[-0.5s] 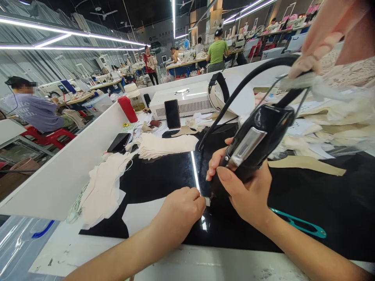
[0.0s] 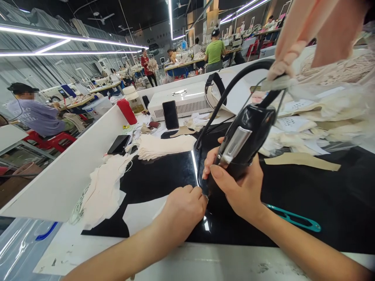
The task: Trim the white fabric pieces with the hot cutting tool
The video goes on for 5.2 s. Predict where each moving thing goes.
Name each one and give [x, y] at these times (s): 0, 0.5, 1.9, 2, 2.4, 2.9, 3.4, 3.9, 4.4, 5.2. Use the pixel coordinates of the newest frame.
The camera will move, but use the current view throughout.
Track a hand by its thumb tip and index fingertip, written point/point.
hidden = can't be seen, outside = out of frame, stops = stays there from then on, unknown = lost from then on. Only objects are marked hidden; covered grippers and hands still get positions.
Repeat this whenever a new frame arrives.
black hot cutting tool: [240, 147] [240, 146] [243, 145] [241, 146] [247, 149] [257, 154] [251, 159] [254, 158] [239, 147] [232, 142]
white fabric piece: [146, 213] [143, 213] [145, 213] [145, 213] [145, 213] [148, 214] [154, 210] [160, 210] stops
left hand: [190, 197]/[197, 210] [194, 199]/[195, 207] [198, 198]/[199, 207] [198, 197]/[198, 206] [200, 197]/[197, 209] [187, 204]/[193, 209] [191, 202]/[195, 214] [211, 215]/[201, 212] [227, 235]/[207, 206] [226, 230]/[207, 205]
right hand: [205, 163]/[219, 153] [205, 162]/[218, 153] [206, 160]/[221, 150] [206, 159]/[221, 150] [210, 165]/[223, 150] [214, 175]/[230, 154] [216, 175]/[231, 154] [216, 177]/[232, 155] [208, 159]/[225, 140] [200, 157]/[216, 142]

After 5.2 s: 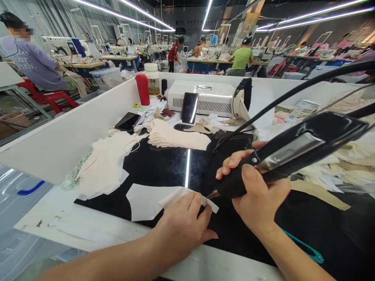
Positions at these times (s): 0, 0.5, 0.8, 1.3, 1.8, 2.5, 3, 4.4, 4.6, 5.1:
black hot cutting tool: [287, 153] [307, 162] [316, 162] [293, 162] [313, 167] [327, 206] [304, 216] [289, 163] [306, 161] [294, 158]
white fabric piece: [161, 199] [161, 199] [161, 198] [161, 198] [162, 198] [161, 193] [167, 193] stops
left hand: [224, 235]/[208, 206] [220, 237]/[208, 205] [215, 243]/[208, 211] [212, 242]/[209, 210] [216, 241]/[208, 211] [177, 206]/[193, 212] [213, 252]/[206, 213] [210, 252]/[206, 211] stops
right hand: [239, 160]/[254, 148] [250, 166]/[265, 153] [261, 170]/[271, 153] [242, 169]/[255, 153] [253, 174]/[267, 158] [262, 203]/[283, 183] [264, 208]/[283, 183] [237, 168]/[252, 153] [245, 171]/[261, 153] [240, 167]/[254, 151]

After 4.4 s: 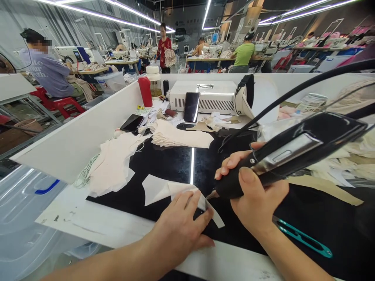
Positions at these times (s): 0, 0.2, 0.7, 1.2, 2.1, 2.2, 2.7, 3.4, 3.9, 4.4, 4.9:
black hot cutting tool: [287, 155] [303, 153] [292, 151] [280, 146] [257, 142] [253, 139] [315, 174] [309, 180] [310, 180] [295, 187] [277, 174]
white fabric piece: [173, 190] [173, 189] [173, 189] [174, 189] [173, 189] [171, 186] [195, 193] [190, 192] [190, 192] [191, 190] [194, 189]
left hand: [216, 247]/[210, 208] [214, 248]/[210, 208] [215, 246]/[210, 208] [215, 246]/[211, 208] [206, 225]/[207, 202] [182, 201]/[194, 197] [177, 209]/[187, 212] [187, 215]/[190, 230] [204, 221]/[207, 218] [207, 222]/[205, 212] [203, 225]/[205, 211]
right hand: [237, 163]/[253, 148] [245, 164]/[261, 148] [239, 161]/[254, 146] [232, 156]/[247, 146] [218, 151]/[235, 142] [217, 148]/[235, 138] [261, 181]/[272, 159] [252, 191]/[265, 166] [251, 190]/[263, 166] [252, 189]/[263, 166] [246, 174]/[262, 155]

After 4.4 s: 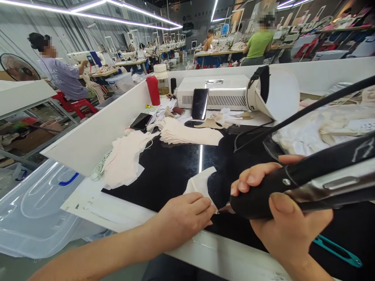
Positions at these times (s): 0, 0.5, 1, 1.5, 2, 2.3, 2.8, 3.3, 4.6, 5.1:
black hot cutting tool: [313, 183] [297, 170] [292, 166] [288, 170] [296, 178] [293, 181] [291, 182] [292, 181] [282, 168] [291, 169]
white fabric piece: [199, 187] [202, 186] [203, 187] [205, 197] [191, 231] [193, 227] [195, 228] [195, 226] [211, 222] [210, 223]
left hand: [215, 219]/[213, 209] [212, 221]/[214, 208] [215, 224]/[215, 209] [223, 235]/[218, 215] [209, 211]/[209, 208] [201, 207]/[207, 204] [202, 210]/[209, 208] [205, 212]/[211, 208] [212, 224]/[215, 212] [203, 197]/[211, 197]
right hand: [263, 185]/[277, 162] [257, 170]/[276, 151] [252, 164]/[271, 149] [245, 168]/[264, 152] [250, 180]/[269, 158] [249, 178]/[270, 157] [250, 179]/[272, 157] [248, 178]/[271, 157] [240, 165]/[260, 150] [242, 171]/[261, 153]

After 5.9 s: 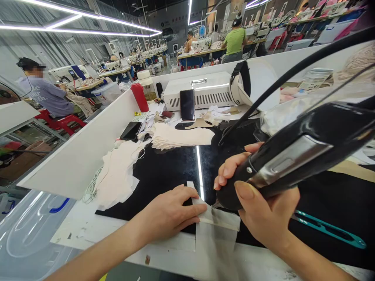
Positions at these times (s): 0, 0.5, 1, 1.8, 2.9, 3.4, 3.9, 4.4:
black hot cutting tool: [290, 156] [277, 150] [254, 144] [288, 128] [298, 131] stops
white fabric piece: [216, 229] [216, 227] [214, 227] [216, 231] [223, 258] [175, 244] [168, 136] [169, 135]
left hand: [199, 217]/[204, 210] [197, 218]/[205, 208] [200, 220]/[206, 209] [196, 203]/[201, 196] [212, 222]/[196, 199] [186, 194]/[173, 196] [156, 122]/[157, 126] [159, 139]/[163, 139]
right hand: [228, 174]/[249, 153] [215, 168]/[235, 157] [210, 162]/[226, 155] [232, 157]/[247, 142] [203, 195]/[197, 200] [175, 199]/[178, 194] [188, 139]/[187, 147] [200, 139]/[188, 139]

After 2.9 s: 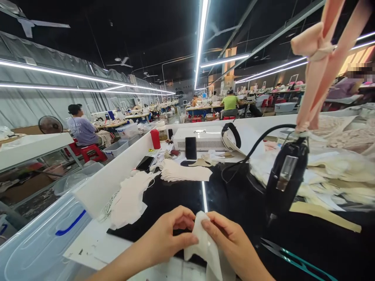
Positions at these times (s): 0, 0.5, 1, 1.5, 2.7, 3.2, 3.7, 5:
white fabric piece: [204, 242] [177, 233] [177, 169] [177, 169] [184, 174] stops
white fabric piece: hidden hidden hidden hidden [138, 199] [136, 197] [157, 224] outside
left hand: [205, 241]/[195, 226] [187, 214]/[176, 222] [168, 158]/[169, 161] [167, 172]/[171, 173] [142, 182]/[138, 179] [143, 171]/[141, 170] [160, 209]/[158, 210] [218, 267]/[189, 256]
right hand: [200, 218]/[197, 230] [178, 220]/[180, 223] [192, 174]/[191, 181] [203, 176]/[193, 175] [191, 208]/[180, 211] [179, 217]/[174, 219] unknown

